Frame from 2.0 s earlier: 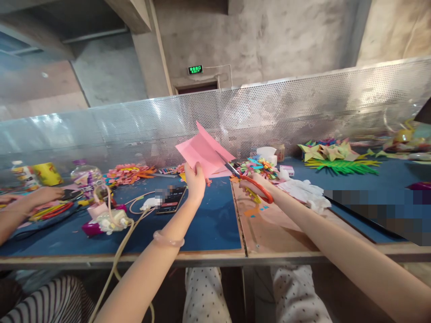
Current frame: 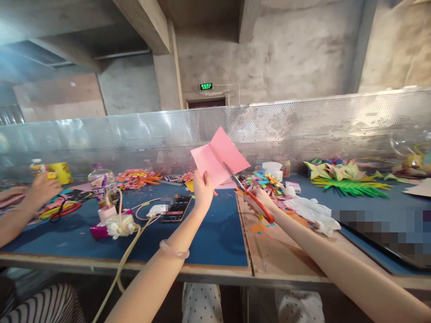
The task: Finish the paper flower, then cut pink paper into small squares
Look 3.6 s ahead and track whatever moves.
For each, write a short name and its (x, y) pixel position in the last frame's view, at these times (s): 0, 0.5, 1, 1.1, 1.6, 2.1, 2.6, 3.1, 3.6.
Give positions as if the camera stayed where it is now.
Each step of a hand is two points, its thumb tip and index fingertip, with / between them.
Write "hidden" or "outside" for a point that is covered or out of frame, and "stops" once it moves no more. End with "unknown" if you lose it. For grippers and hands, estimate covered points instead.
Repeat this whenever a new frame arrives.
creased pink paper sheet: (218, 160) (218, 160) (220, 160) (220, 160) (221, 159) (223, 160) (227, 163) (230, 164) (233, 165)
left hand: (209, 171)/(206, 175) (209, 172)/(206, 175) (209, 172)/(206, 176) (208, 173)/(206, 177) (208, 173)/(206, 175) (209, 173)/(208, 175) (213, 174)/(211, 176) (216, 174)/(214, 174) (218, 175)/(215, 172)

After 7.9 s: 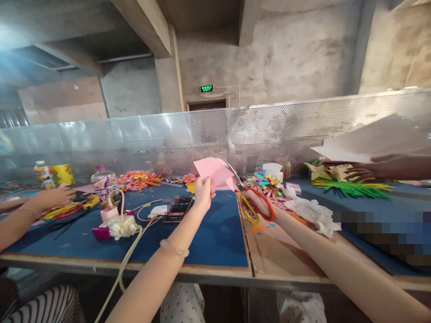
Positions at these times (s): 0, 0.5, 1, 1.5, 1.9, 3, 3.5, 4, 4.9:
creased pink paper sheet: (213, 171) (213, 169) (219, 168) (217, 167) (215, 165) (228, 171) (236, 174) stops
left hand: (212, 177)/(209, 179) (212, 176)/(208, 179) (216, 176)/(210, 180) (215, 175)/(211, 179) (214, 175)/(208, 179) (222, 177)/(219, 180) (227, 179)/(225, 179) stops
right hand: (242, 192)/(242, 205) (246, 194)/(246, 213) (243, 191)/(239, 206) (245, 190)/(240, 204) (242, 190)/(241, 204) (245, 187)/(240, 200) unknown

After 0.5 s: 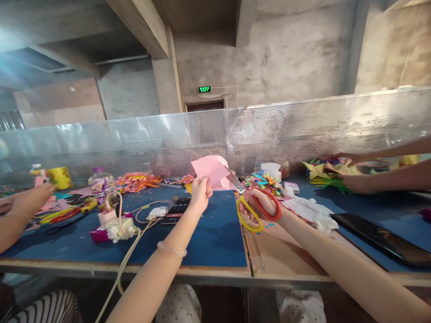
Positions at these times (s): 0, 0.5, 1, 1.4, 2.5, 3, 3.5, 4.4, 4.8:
creased pink paper sheet: (211, 170) (217, 168) (215, 168) (213, 166) (226, 172) (234, 174) (235, 175) (234, 175) (215, 171)
left hand: (210, 177)/(207, 180) (214, 177)/(209, 181) (213, 176)/(210, 180) (212, 176)/(207, 179) (220, 178)/(217, 181) (225, 179)/(224, 180) (226, 180)/(224, 179) (226, 180)/(225, 180) (213, 177)/(211, 177)
right hand: (244, 194)/(245, 213) (242, 192)/(238, 206) (243, 190)/(238, 205) (240, 190)/(239, 204) (243, 188)/(239, 200) unknown

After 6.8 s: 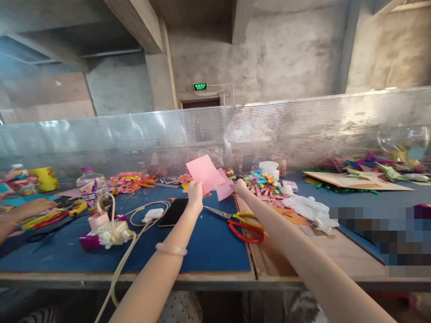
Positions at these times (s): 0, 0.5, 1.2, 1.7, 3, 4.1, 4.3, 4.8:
creased pink paper sheet: (205, 173) (217, 180) (224, 184) stops
small pink paper piece: (224, 188) (231, 196) stops
left hand: (204, 182)/(201, 178) (216, 188)/(217, 185) (218, 180)/(220, 178) (220, 187)/(221, 179) (222, 189)/(224, 182) stops

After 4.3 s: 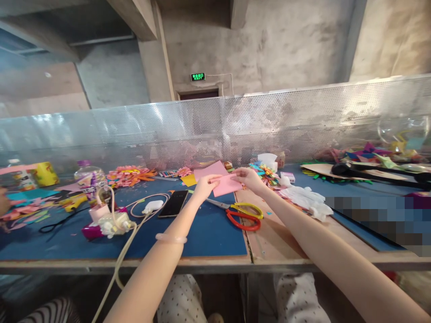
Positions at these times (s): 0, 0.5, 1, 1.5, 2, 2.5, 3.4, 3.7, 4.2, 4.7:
left hand: (219, 182)/(222, 176) (218, 182)/(220, 176) (214, 176)/(215, 171) (214, 176)/(216, 171) (213, 175)/(213, 170) (213, 175)/(213, 170) (213, 176)/(213, 170) (214, 177)/(214, 171) (214, 180)/(213, 178) (214, 179)/(213, 177)
right hand: (232, 179)/(232, 175) (230, 177)/(231, 172) (217, 181)/(217, 181) (218, 183)/(220, 183) (217, 185)/(221, 186) (223, 181)/(221, 181) (227, 175)/(226, 177) (230, 173)/(228, 175) (226, 177)/(223, 180) (220, 183)/(222, 187)

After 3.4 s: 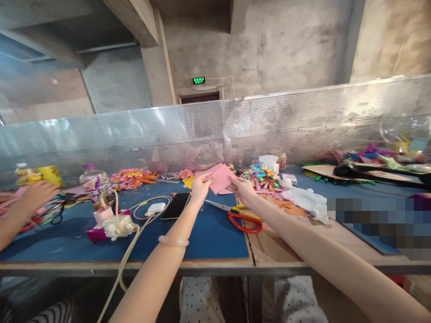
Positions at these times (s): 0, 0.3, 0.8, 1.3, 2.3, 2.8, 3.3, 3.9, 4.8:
creased pink paper sheet: (221, 179) (222, 179) (220, 180) (221, 180) (222, 177) (222, 175) (226, 178) (235, 179) (239, 188)
left hand: (215, 178)/(215, 172) (215, 179)/(215, 174) (216, 182)/(215, 180) (215, 181)/(215, 179) (216, 179)/(214, 177) (215, 178)/(214, 176) (225, 183)/(225, 183) (237, 188)/(236, 188) (228, 192)/(228, 190)
right hand: (229, 177)/(228, 179) (231, 175)/(229, 177) (227, 179)/(225, 182) (222, 186)/(224, 189) (222, 185)/(223, 189) (222, 186)/(223, 189) (235, 183)/(237, 188) (237, 193)/(238, 183) (253, 191)/(252, 188)

